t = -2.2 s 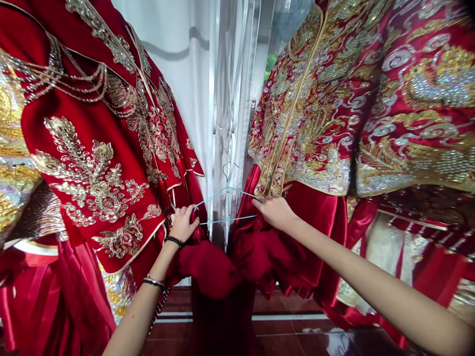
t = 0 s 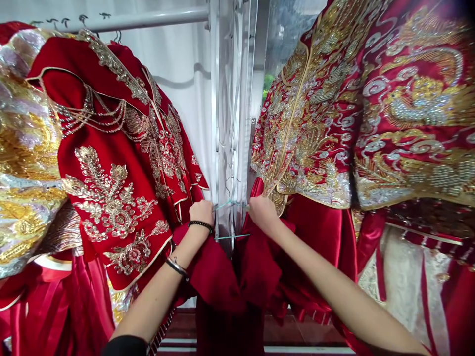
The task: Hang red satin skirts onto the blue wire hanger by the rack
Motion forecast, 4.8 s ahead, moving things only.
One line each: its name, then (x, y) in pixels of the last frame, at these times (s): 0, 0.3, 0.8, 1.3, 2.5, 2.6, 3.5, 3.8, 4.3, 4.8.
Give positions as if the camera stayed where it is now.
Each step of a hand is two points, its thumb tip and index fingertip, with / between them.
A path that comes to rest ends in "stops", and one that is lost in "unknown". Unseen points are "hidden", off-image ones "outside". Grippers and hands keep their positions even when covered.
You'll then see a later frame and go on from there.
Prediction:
dark red satin dress: (230, 292) (231, 296) (231, 293) (233, 295) (232, 301) stops
left hand: (205, 211)/(207, 210) (206, 220)/(206, 214) (202, 225)/(200, 212) (209, 221)/(203, 215) (202, 229)/(196, 216) (196, 230)/(195, 217) (187, 234)/(191, 220) (188, 234)/(191, 220) (189, 232)/(191, 221) (193, 229)/(189, 222)
right hand: (257, 207)/(254, 208) (255, 216)/(255, 210) (256, 219)/(253, 209) (251, 221)/(257, 214) (259, 229)/(264, 211) (260, 228)/(264, 210) (263, 229)/(265, 212) stops

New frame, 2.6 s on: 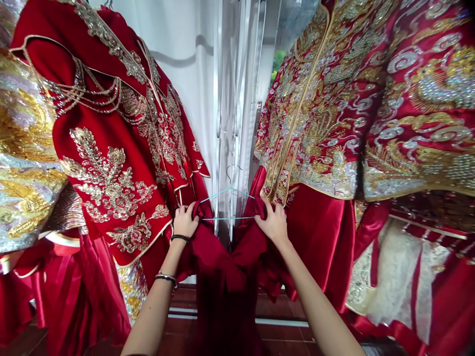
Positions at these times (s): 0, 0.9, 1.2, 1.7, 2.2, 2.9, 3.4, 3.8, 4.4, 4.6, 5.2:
left hand: (196, 215)/(195, 203) (187, 219)/(192, 206) (188, 219)/(191, 206) (189, 217)/(191, 206) (193, 214)/(189, 207) (191, 218)/(191, 210) (190, 220)/(189, 209) (191, 220)/(190, 210) (185, 218)/(189, 209) (180, 216)/(186, 211) (178, 219)/(183, 220)
right hand: (259, 215)/(264, 199) (262, 216)/(264, 200) (268, 217)/(267, 202) (265, 217)/(266, 202) (265, 218)/(267, 202) (263, 217)/(268, 202) (266, 216)/(267, 201) (269, 216)/(267, 201) (273, 211)/(271, 204) (278, 208)/(275, 202) unknown

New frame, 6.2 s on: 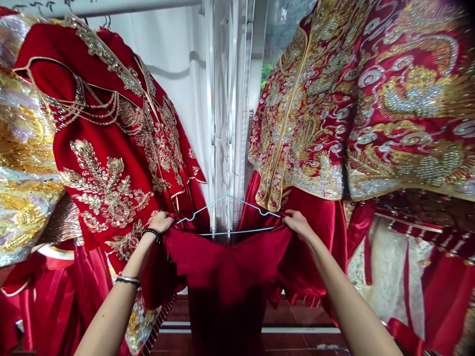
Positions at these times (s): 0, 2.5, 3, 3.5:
dark red satin dress: (227, 287) hidden hidden outside

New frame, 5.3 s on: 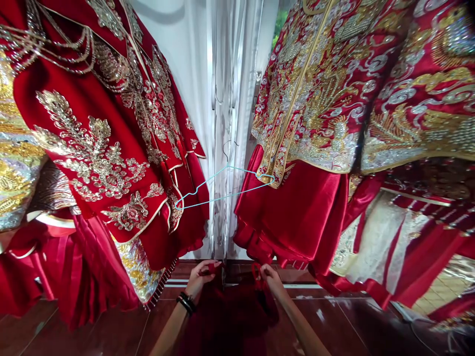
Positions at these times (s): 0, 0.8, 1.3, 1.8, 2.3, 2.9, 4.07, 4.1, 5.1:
dark red satin dress: (236, 316) (224, 304) (218, 300) (215, 294) (218, 286) (213, 274) (220, 263) (220, 263) (226, 260)
left hand: (216, 276)/(216, 263) (217, 243)/(225, 222) (204, 238)/(207, 229) (216, 237)/(216, 227) (215, 236)/(209, 249) (176, 218)/(181, 212) (194, 202)/(192, 203) (194, 203)/(192, 203) (190, 198)/(192, 199)
right hand: (257, 269)/(263, 276) (217, 240)/(216, 240) (224, 229)/(223, 235) (218, 219)/(220, 224) (214, 228)/(214, 211) (249, 201)/(250, 188) (252, 204)/(252, 191) (252, 204)/(252, 191) (258, 201)/(258, 190)

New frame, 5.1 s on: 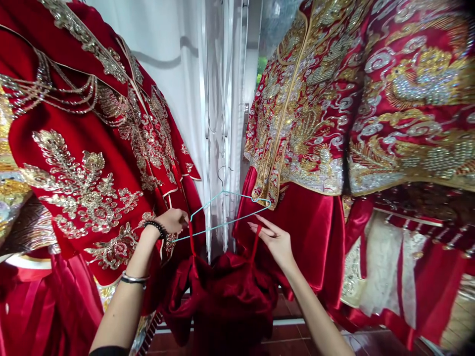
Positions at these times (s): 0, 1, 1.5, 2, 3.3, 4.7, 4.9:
dark red satin dress: (226, 302) (234, 305) (236, 301) (237, 310) (231, 310) (227, 310) (226, 308)
left hand: (185, 226)/(187, 228) (246, 209)/(257, 194) (238, 229)/(261, 210) (234, 231)/(259, 213) (230, 230)/(237, 209) (177, 275)/(174, 274) (176, 254)/(171, 260)
right hand: (256, 229)/(255, 215) (260, 231)/(264, 214) (282, 228)/(291, 211) (289, 232)/(311, 207) (258, 212)/(255, 207) (276, 280)/(273, 276) (271, 253)/(272, 257)

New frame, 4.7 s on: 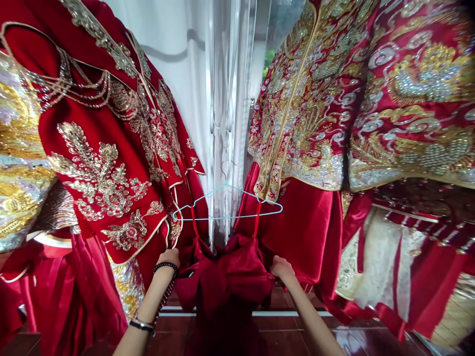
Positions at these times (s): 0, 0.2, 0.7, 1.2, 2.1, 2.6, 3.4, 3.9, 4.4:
dark red satin dress: (226, 292) (225, 289) (224, 286) (224, 281) (226, 273) (231, 271) (232, 262) (229, 266) (227, 270)
left hand: (182, 259)/(179, 258) (181, 240)/(176, 245) (163, 222)/(165, 217) (167, 221)/(166, 214) (191, 208)/(189, 204) (197, 213)/(198, 208) (196, 209)/(198, 208) (182, 232)/(178, 223) (173, 239)/(171, 235)
right hand: (274, 269)/(271, 265) (270, 244)/(271, 248) (281, 221)/(280, 212) (275, 207)/(278, 204) (276, 201)/(278, 204) (280, 198)/(283, 202) (273, 201)/(268, 195) (279, 216)/(272, 217) (283, 204)/(275, 205)

